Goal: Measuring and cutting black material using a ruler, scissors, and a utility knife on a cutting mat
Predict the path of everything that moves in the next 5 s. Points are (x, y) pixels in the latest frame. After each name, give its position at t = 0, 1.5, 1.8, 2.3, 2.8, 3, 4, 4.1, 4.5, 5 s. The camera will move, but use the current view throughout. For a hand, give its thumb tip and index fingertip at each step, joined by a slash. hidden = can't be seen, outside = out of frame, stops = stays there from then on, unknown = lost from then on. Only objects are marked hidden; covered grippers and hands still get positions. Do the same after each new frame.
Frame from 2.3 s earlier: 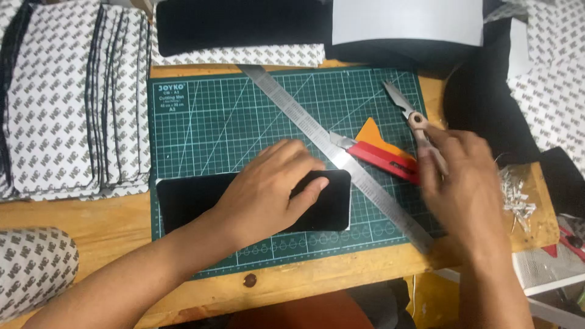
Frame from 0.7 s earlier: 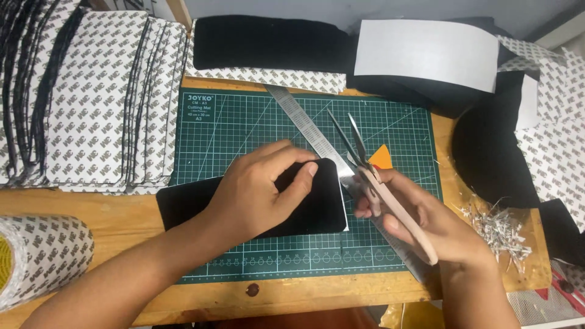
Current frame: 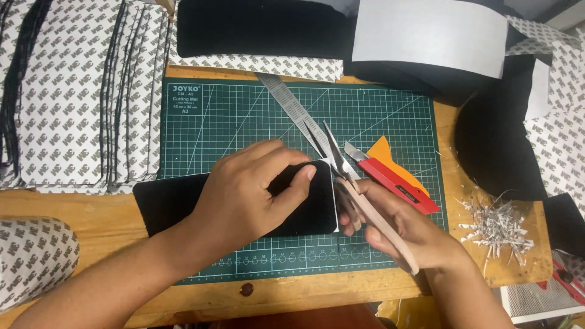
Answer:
black rounded rectangular fabric piece: (238, 203) (233, 204) (231, 204) (229, 208) (228, 213) (229, 213) (236, 210) stops
scissors with beige handles: (348, 185) (340, 185) (341, 187) (343, 190) (347, 194) (349, 194) (359, 199) (359, 199) (360, 200) (370, 181)
left hand: (312, 173)/(308, 173) (307, 173)/(306, 174) (306, 173)/(303, 175) (306, 176)/(305, 177) (308, 183)/(305, 179) (309, 184)/(304, 183) (311, 192)/(289, 202) (312, 194)/(287, 204) (312, 195)/(287, 206) (308, 191)/(289, 198)
right hand: (368, 235)/(338, 206) (357, 235)/(336, 197) (360, 235)/(340, 197) (359, 235)/(342, 197) (366, 238)/(348, 200) (369, 239)/(350, 198) (381, 244)/(358, 201) (382, 244)/(361, 199) (382, 244)/(359, 201) (385, 226)/(373, 183)

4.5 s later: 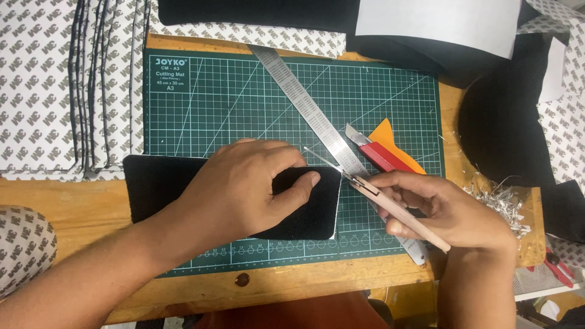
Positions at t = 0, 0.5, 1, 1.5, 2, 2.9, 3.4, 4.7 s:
black rounded rectangular fabric piece: (232, 198) (229, 194) (270, 200) (275, 192) stops
scissors with beige handles: (364, 186) (373, 165) (386, 139) (368, 140) (350, 148) (337, 155) (337, 154) (380, 128)
thin white paper sliver: hidden hidden (372, 110) (346, 126) (317, 143) hidden hidden (333, 169)
left hand: (316, 181)/(288, 192) (312, 176)/(290, 184) (295, 139)/(279, 168) (276, 125)/(262, 110) (316, 157)/(313, 139) (308, 143)/(304, 152) (296, 136)/(296, 147) (327, 171)/(329, 171)
right hand: (387, 232)/(362, 187) (388, 213)/(376, 168) (382, 187)/(388, 138) (367, 182)/(386, 125) (368, 176)/(380, 127) (358, 175)/(371, 136) (359, 177)/(372, 137) (355, 195)/(358, 172)

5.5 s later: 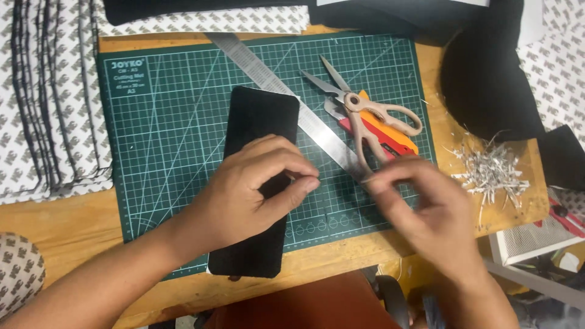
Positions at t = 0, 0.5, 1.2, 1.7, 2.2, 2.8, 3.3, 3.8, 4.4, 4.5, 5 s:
scissors with beige handles: (354, 101) (354, 101) (354, 101) (354, 101) (354, 101) (353, 100) (366, 92) (365, 99) (342, 125) (337, 128) (328, 131)
left hand: (316, 186)/(318, 184) (308, 178)/(309, 177) (252, 119)/(251, 112) (273, 126)/(238, 81) (251, 108)/(239, 93) (250, 101)/(256, 80) (255, 112)/(268, 90) (251, 109)/(266, 85) (262, 116)/(270, 112) (261, 116)/(264, 122) (268, 122)/(275, 125)
right hand: (376, 190)/(373, 184) (503, 185)/(500, 183) (498, 185)/(503, 187) (478, 168)/(501, 150) (387, 114)/(379, 102) (368, 141)/(373, 93) (377, 130)/(378, 99) (364, 154)/(352, 121) (360, 191)/(325, 137) (359, 194)/(318, 135) (350, 195)/(313, 143)

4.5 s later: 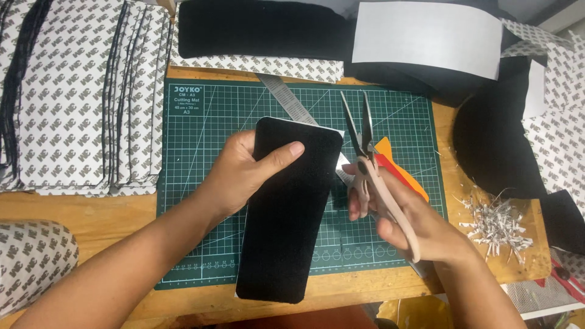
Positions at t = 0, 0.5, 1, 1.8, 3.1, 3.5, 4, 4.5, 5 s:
black rounded rectangular fabric piece: (286, 209) (287, 214) (287, 214) (286, 215) (280, 221) (277, 222) (272, 223) (269, 224) (267, 224)
scissors with beige handles: (367, 168) (358, 170) (356, 170) (356, 170) (366, 178) (368, 180) (370, 185) stops
left hand: (299, 149)/(300, 154) (304, 154)/(308, 157) (305, 155)/(307, 159) (306, 156)/(309, 158) (308, 164)/(310, 165) (308, 166)/(314, 165) (308, 170)/(316, 168) (309, 171)/(315, 174) (308, 171)/(314, 173)
right hand: (383, 227)/(345, 171) (373, 227)/(339, 177) (369, 226)/(342, 193) (370, 222)/(341, 178) (385, 231)/(361, 183) (388, 231)/(365, 183) (392, 234)/(371, 182) stops

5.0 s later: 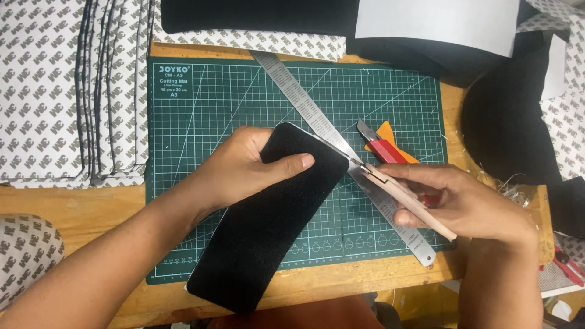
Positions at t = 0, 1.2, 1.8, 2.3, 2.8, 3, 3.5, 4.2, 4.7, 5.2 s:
scissors with beige handles: (374, 175) (375, 156) (351, 157) (342, 161) (343, 164) (355, 150) (382, 133) (382, 145) (358, 115) (358, 115)
thin white paper sliver: hidden hidden hidden hidden hidden hidden hidden hidden (337, 199) (339, 212)
left hand: (310, 159)/(315, 161) (295, 137)/(285, 100) (321, 171)/(322, 154) (314, 162)/(318, 157) (292, 147)/(302, 141) (293, 126)/(301, 123) (288, 126)/(292, 115) (319, 170)/(310, 149) (337, 209)/(319, 171) (339, 217)/(321, 180)
right hand: (398, 221)/(377, 169) (375, 204)/(378, 142) (367, 179)/(375, 133) (364, 176)/(366, 140) (362, 171)/(369, 143) (370, 168)/(383, 129) (385, 178)/(400, 116) (394, 202)/(404, 137) (370, 213)/(361, 186) (341, 222)/(338, 209)

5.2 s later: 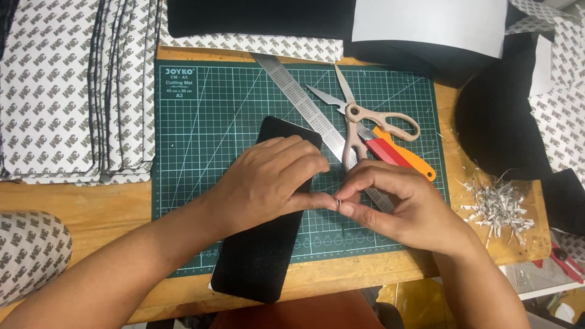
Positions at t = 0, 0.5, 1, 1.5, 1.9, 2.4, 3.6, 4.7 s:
left hand: (338, 208)/(321, 173) (339, 208)/(320, 172) (338, 206)/(319, 173) (337, 206)/(319, 173) (340, 207)/(320, 174) (338, 207)/(319, 175) (328, 179)/(320, 173) (285, 130)/(276, 142)
right hand: (341, 213)/(337, 201) (359, 207)/(356, 204) (341, 210)/(344, 201) (344, 204)/(345, 202) (346, 203)/(349, 204) (350, 202)/(351, 205) (506, 207)/(500, 204) (527, 220)/(511, 195)

